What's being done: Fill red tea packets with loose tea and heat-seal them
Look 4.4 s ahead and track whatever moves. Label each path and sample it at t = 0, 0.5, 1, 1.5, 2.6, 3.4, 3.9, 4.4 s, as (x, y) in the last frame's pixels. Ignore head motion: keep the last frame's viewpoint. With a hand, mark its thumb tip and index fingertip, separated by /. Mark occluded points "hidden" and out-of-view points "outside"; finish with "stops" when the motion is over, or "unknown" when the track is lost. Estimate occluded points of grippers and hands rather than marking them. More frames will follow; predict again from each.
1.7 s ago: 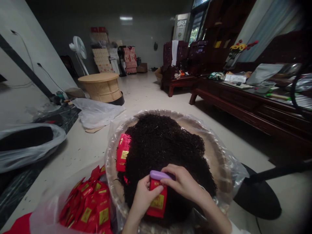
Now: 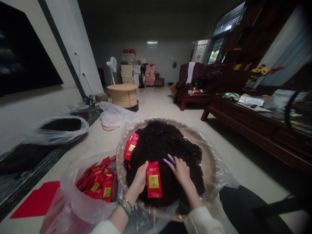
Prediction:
purple heat sealer: (173, 164) (168, 169) (163, 160) (152, 158) (157, 146) stops
red tea packet with gold label: (130, 150) (130, 150) (130, 150) (130, 150) (130, 150) (130, 150) (130, 147) (141, 147)
left hand: (152, 161)/(154, 167) (159, 174)/(159, 168) (157, 172)/(157, 166) (155, 174)/(155, 168) (149, 157)/(154, 166) (127, 155)/(129, 152) (125, 152)/(127, 151) (136, 151)/(135, 150)
right hand: (171, 165)/(172, 157) (167, 166)/(168, 158) (163, 163)/(162, 158) (155, 165)/(154, 163) (156, 161)/(159, 170) (169, 160)/(171, 155) (165, 164)/(169, 155) (155, 161)/(154, 159)

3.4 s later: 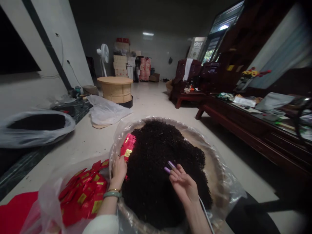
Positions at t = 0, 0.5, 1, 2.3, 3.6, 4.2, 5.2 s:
red tea packet with gold label: (127, 152) (126, 152) (140, 153) (148, 165) (148, 173) (152, 173) (156, 178)
left hand: (123, 162)/(125, 158) (121, 159)/(123, 157) (135, 161)/(133, 157) (141, 164)/(142, 166) (153, 175)/(151, 173) (151, 174)/(150, 172) (144, 169)/(151, 169)
right hand: (179, 174)/(179, 167) (175, 180)/(177, 167) (160, 174)/(157, 170) (155, 175)/(153, 178) (161, 172)/(162, 162) (163, 171)/(161, 174) (160, 180)/(156, 174)

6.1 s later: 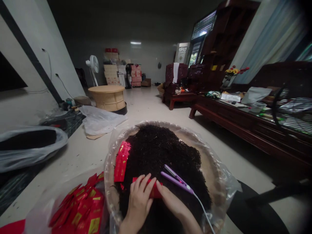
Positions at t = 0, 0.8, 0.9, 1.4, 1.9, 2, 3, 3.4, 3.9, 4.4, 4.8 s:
purple heat sealer: (177, 180) (182, 170) (187, 172) (178, 173) stops
red tea packet with gold label: (153, 189) (131, 178) (128, 177) (126, 177) (126, 177) (129, 176) (141, 178) (149, 176) (147, 176) stops
handful of loose dark tea: hidden hidden hidden hidden hidden hidden (164, 170) (162, 165) (153, 166) hidden hidden
left hand: (147, 195)/(155, 178) (133, 178)/(128, 169) (131, 178)/(126, 169) (129, 177)/(122, 168) (129, 176)/(123, 168) (131, 176)/(126, 168) (142, 180)/(140, 169) (148, 180)/(147, 167) (147, 180)/(145, 166) (146, 178)/(144, 167) (143, 179)/(142, 166)
right hand: (155, 180)/(144, 183) (173, 177)/(170, 170) (170, 174)/(170, 166) (136, 193)/(139, 167) (143, 185)/(144, 180) (148, 182)/(148, 172) (171, 158)/(162, 161) (171, 154)/(163, 153) (161, 157)/(150, 156) (146, 174)/(145, 160) (148, 179)/(144, 169)

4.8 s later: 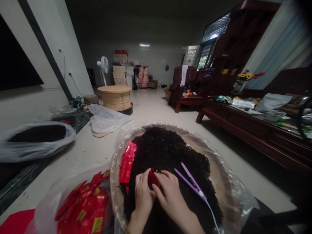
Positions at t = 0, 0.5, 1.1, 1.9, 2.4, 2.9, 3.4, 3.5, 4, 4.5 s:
red tea packet with gold label: (153, 179) (158, 180) (161, 185) (159, 196) (161, 193) (156, 183) (146, 183) (145, 181) (144, 182) (150, 181)
left hand: (150, 183)/(149, 169) (157, 191)/(153, 174) (161, 196)/(158, 182) (160, 182)/(159, 183) (165, 199)/(163, 185) (156, 186)/(155, 174) (146, 182)/(144, 172) (145, 181)/(143, 171) (143, 183)/(143, 171) (149, 183)/(149, 171)
right hand: (156, 183)/(152, 173) (165, 172)/(164, 179) (168, 169)/(169, 177) (164, 174)/(161, 175) (163, 176)/(165, 179) (158, 181)/(157, 185) (157, 189)/(158, 170) (154, 194)/(152, 176) (161, 183)/(155, 181) (156, 178)/(150, 169)

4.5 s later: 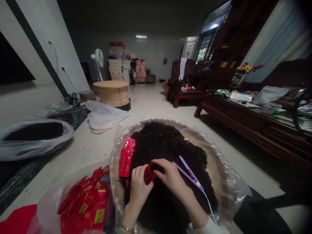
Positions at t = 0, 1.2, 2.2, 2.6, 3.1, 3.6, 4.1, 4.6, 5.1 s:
purple heat sealer: (190, 174) (190, 174) (190, 174) (190, 174) (183, 168) (175, 168) (165, 175) (165, 177) (166, 181)
red tea packet with gold label: (149, 174) (154, 176) (160, 188) (161, 195) (156, 189) (157, 190) (158, 195) (158, 197) (158, 202)
left hand: (148, 177)/(148, 165) (158, 190)/(153, 172) (165, 197)/(164, 184) (168, 195)/(165, 181) (166, 184)/(162, 179) (168, 185)/(162, 181) (168, 190)/(163, 185) (169, 191)/(164, 185) (151, 173)/(164, 186)
right hand: (155, 171)/(149, 163) (161, 165)/(159, 169) (157, 169)/(158, 166) (148, 174)/(158, 178) (181, 169)/(184, 161) (170, 171)/(168, 159) (160, 180)/(160, 181) (160, 182)/(157, 179) (160, 182)/(159, 183)

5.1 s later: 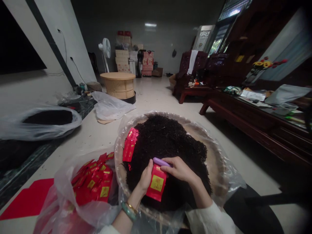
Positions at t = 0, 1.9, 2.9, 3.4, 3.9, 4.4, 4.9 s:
purple heat sealer: (165, 164) (185, 165) stops
red tea packet with gold label: (128, 150) (128, 150) (128, 150) (127, 147) (149, 157) (154, 168) (155, 168)
left hand: (152, 158)/(163, 171) (154, 160)/(157, 162) unknown
right hand: (160, 167)/(159, 168) (158, 161)/(160, 169) (150, 156)/(147, 150) (172, 162)/(175, 154) (160, 158)/(159, 153) (162, 159)/(158, 150) (161, 160)/(158, 151)

